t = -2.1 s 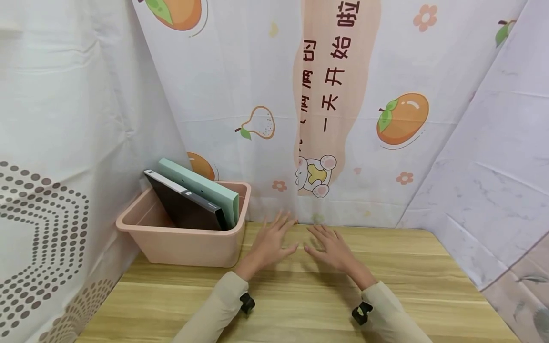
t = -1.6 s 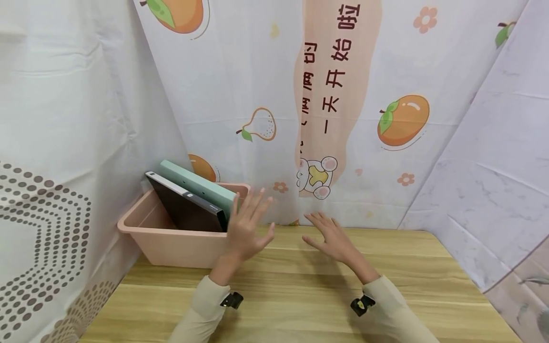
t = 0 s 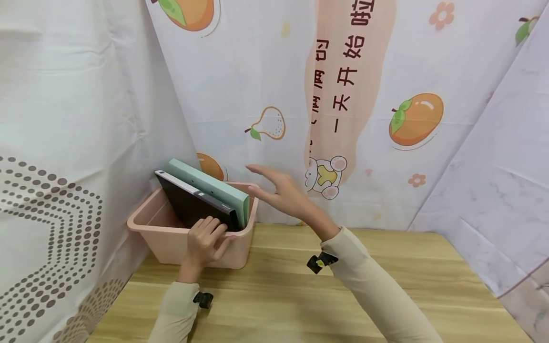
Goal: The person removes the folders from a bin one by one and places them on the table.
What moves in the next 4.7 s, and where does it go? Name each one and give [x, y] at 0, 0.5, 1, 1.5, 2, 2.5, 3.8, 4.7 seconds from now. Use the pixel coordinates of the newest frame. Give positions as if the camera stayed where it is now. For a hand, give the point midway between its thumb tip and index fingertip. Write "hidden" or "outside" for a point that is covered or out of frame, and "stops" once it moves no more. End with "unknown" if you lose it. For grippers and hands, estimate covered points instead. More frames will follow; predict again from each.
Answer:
black folder: [196, 206] [196, 206] [196, 206] [198, 206] [201, 204] [202, 202] [206, 194] [208, 194]
right hand: [245, 178] [219, 197] [225, 206] [225, 212] [232, 206] [236, 201] [246, 186] [245, 181]

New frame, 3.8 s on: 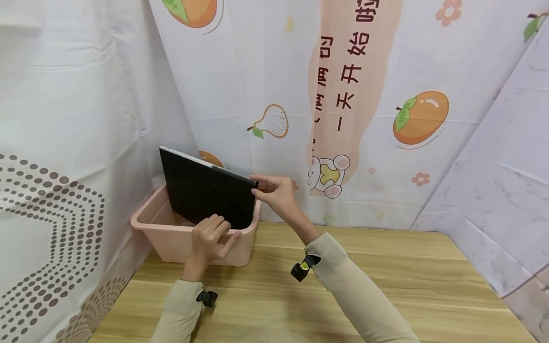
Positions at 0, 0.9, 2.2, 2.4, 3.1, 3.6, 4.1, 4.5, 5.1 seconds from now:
black folder: [208, 193] [211, 193] [212, 193] [211, 189] stops
right hand: [249, 185] [248, 180] [244, 177] [247, 174] [250, 173] stops

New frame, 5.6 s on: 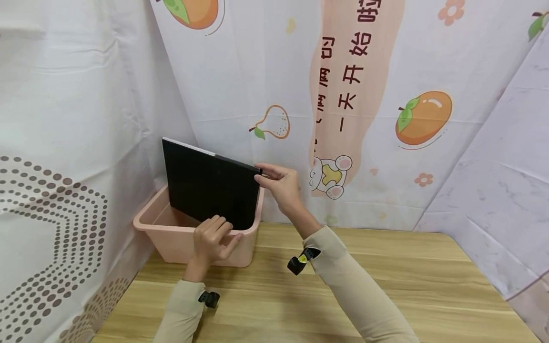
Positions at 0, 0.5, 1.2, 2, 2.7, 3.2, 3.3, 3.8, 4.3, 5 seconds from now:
black folder: [212, 186] [206, 190] [202, 191] [211, 185] [212, 180] [213, 178] [214, 178] [215, 173] [216, 170] [217, 165]
right hand: [252, 171] [237, 173] [235, 174] [254, 170] [257, 166] [260, 165] [261, 165] [266, 162] [269, 160] [272, 156]

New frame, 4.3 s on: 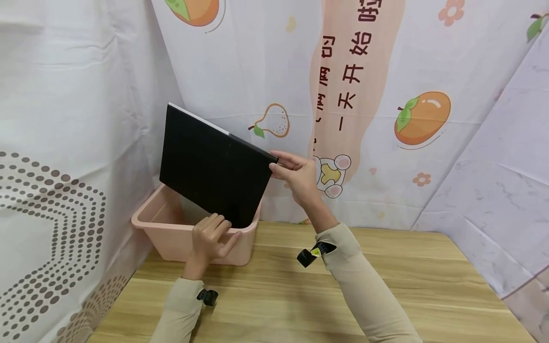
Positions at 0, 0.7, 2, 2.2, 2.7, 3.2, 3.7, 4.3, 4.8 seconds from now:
black folder: [215, 168] [216, 163] [219, 161] [220, 161] [220, 160] [225, 153] [230, 171] [242, 173] [250, 176]
right hand: [268, 158] [272, 155] [273, 152] [273, 152] [274, 149] [281, 143] [293, 139] [306, 143] [315, 148]

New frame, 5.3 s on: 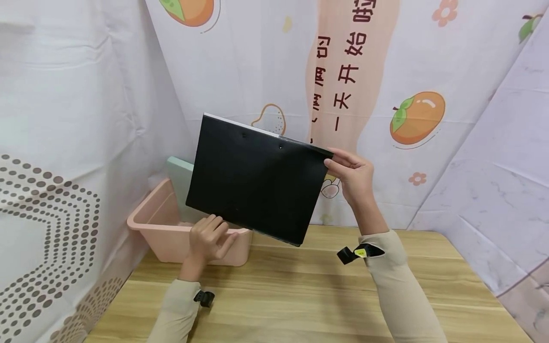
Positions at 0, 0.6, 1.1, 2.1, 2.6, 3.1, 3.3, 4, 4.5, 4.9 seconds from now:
black folder: [256, 180] [278, 183] [299, 181] [333, 203] [326, 220] [329, 227] [330, 227] [327, 224] [326, 225] [322, 225]
right hand: [327, 155] [352, 159] [377, 158] [405, 178] [389, 187] [383, 192] [384, 192] [382, 195] [381, 197] [376, 199]

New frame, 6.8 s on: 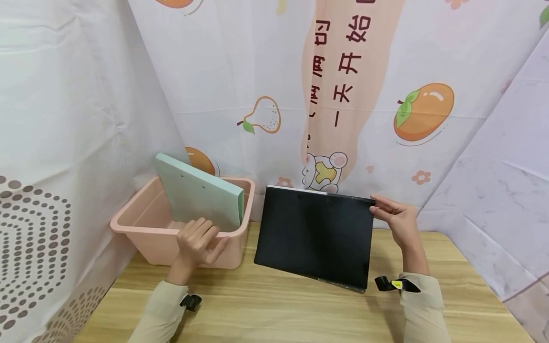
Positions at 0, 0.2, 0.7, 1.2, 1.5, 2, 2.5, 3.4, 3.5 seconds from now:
black folder: [315, 236] [312, 238] [309, 242] [310, 243] [310, 243] [306, 246] [304, 247] [299, 253] [299, 253]
right hand: [372, 203] [369, 204] [366, 206] [365, 207] [364, 206] [358, 208] [354, 210] [348, 214] [347, 214]

